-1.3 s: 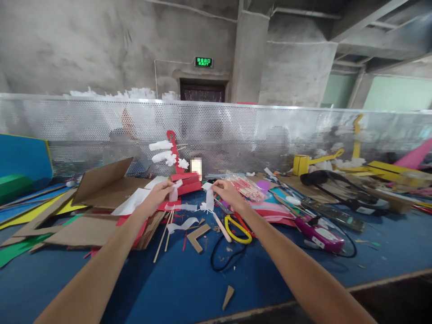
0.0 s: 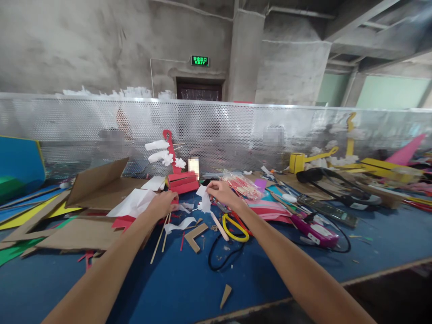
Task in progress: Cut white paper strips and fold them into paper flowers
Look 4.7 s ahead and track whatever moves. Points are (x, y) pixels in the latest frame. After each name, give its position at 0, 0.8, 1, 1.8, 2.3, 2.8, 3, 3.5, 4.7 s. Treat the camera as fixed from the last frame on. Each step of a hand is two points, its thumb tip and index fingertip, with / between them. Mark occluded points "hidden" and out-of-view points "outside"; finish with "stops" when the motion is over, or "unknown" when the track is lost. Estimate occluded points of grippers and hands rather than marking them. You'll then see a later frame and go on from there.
white paper strip: (204, 198) (193, 197) (191, 199) (196, 207) (195, 206) (197, 205) (199, 200) (201, 197) (190, 201)
left hand: (176, 206)/(178, 201) (190, 192)/(189, 193) (193, 199)/(193, 193) (196, 209)/(194, 211) (194, 208)/(191, 212) (194, 211)/(193, 213) (195, 211)/(194, 211) (197, 209)/(196, 206) (192, 193)/(191, 189)
right hand: (208, 191)/(207, 193) (198, 202)/(197, 200) (197, 204)/(196, 203) (195, 215)/(193, 208) (197, 208)/(193, 208) (198, 203)/(194, 202) (199, 200)/(196, 199) (200, 195)/(203, 197) (194, 204)/(193, 203)

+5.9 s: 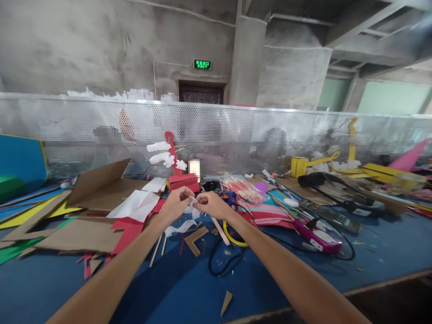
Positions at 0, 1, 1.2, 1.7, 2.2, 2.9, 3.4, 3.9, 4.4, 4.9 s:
left hand: (192, 199)/(193, 198) (193, 204)/(194, 204) stops
right hand: (194, 206)/(196, 209) (196, 206)/(199, 209) (196, 207)/(198, 208) (196, 205)/(198, 207) (195, 212)/(194, 205) (195, 202)/(194, 202) (197, 200)/(197, 201) (196, 201)/(197, 202) (199, 198)/(199, 202) (198, 196)/(201, 206)

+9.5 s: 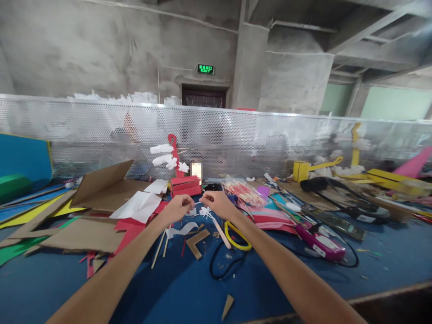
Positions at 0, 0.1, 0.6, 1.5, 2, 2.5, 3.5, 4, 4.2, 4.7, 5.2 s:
white paper strip: (191, 212) (191, 212) (191, 212) (189, 212) (190, 209) (196, 202) (197, 204) (197, 205) (198, 207) stops
left hand: (193, 205)/(193, 207) (192, 204)/(193, 206) (192, 203)/(192, 202) (183, 212)/(185, 210) (185, 211)/(187, 207) (198, 205)/(196, 204) (198, 204)/(196, 208) (198, 204)/(198, 207) (198, 204)/(198, 207) (197, 207)/(198, 209) (196, 208)/(197, 209)
right hand: (201, 200)/(203, 205) (201, 203)/(202, 205) (206, 204)/(207, 205) (208, 207)/(209, 208) (206, 205)/(206, 205) (200, 204)/(198, 192) (207, 193)/(204, 191) (206, 200)/(200, 200) (209, 191)/(202, 203) (204, 208)/(199, 199) (205, 202)/(203, 203)

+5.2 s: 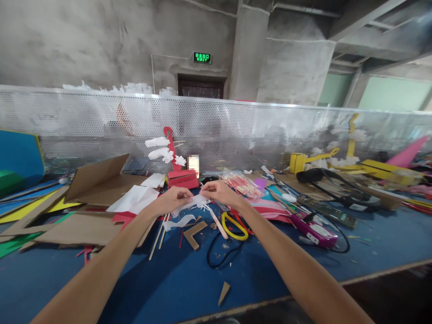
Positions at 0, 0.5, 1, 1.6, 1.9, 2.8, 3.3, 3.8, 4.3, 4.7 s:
left hand: (193, 201)/(194, 202) (192, 201)/(193, 201) (190, 205)/(190, 205) (190, 208)/(188, 207) (188, 211)/(187, 209) (195, 202)/(193, 205) (197, 203)/(195, 206) (194, 202)/(193, 207) (196, 208)/(193, 212) (196, 207)/(194, 210)
right hand: (202, 195)/(201, 195) (202, 199)/(201, 196) (206, 193)/(205, 193) (208, 194)/(207, 193) (211, 193)/(210, 193) (208, 195)/(208, 195) (198, 207)/(191, 203) (198, 202)/(195, 203) (198, 205)/(195, 206) (201, 204)/(193, 203)

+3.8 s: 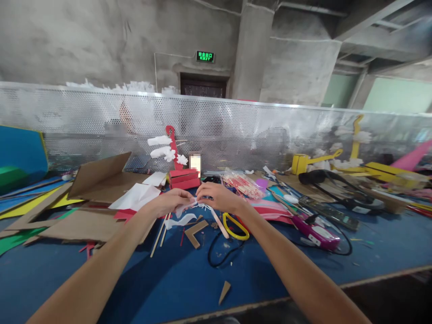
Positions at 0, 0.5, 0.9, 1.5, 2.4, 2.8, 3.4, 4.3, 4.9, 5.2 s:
white paper strip: (193, 204) (193, 207) (195, 204) (195, 206) (200, 205) (204, 196) (207, 188) (208, 189) (203, 189) (195, 196)
left hand: (196, 201)/(194, 206) (197, 207)/(194, 211) (198, 206)/(196, 209) (196, 206)/(195, 209) (201, 210)/(199, 210) (202, 206)/(201, 207) (205, 198)/(202, 193) (206, 199)/(206, 192) (202, 194)/(204, 193) (198, 189)/(197, 188)
right hand: (200, 201)/(197, 202) (199, 204)/(196, 205) (203, 204)/(195, 201) (201, 202)/(198, 204) (202, 200)/(200, 201) (205, 193)/(203, 193) (205, 189)/(204, 189) (205, 189)/(205, 188) (203, 195)/(200, 188) (201, 192)/(198, 186)

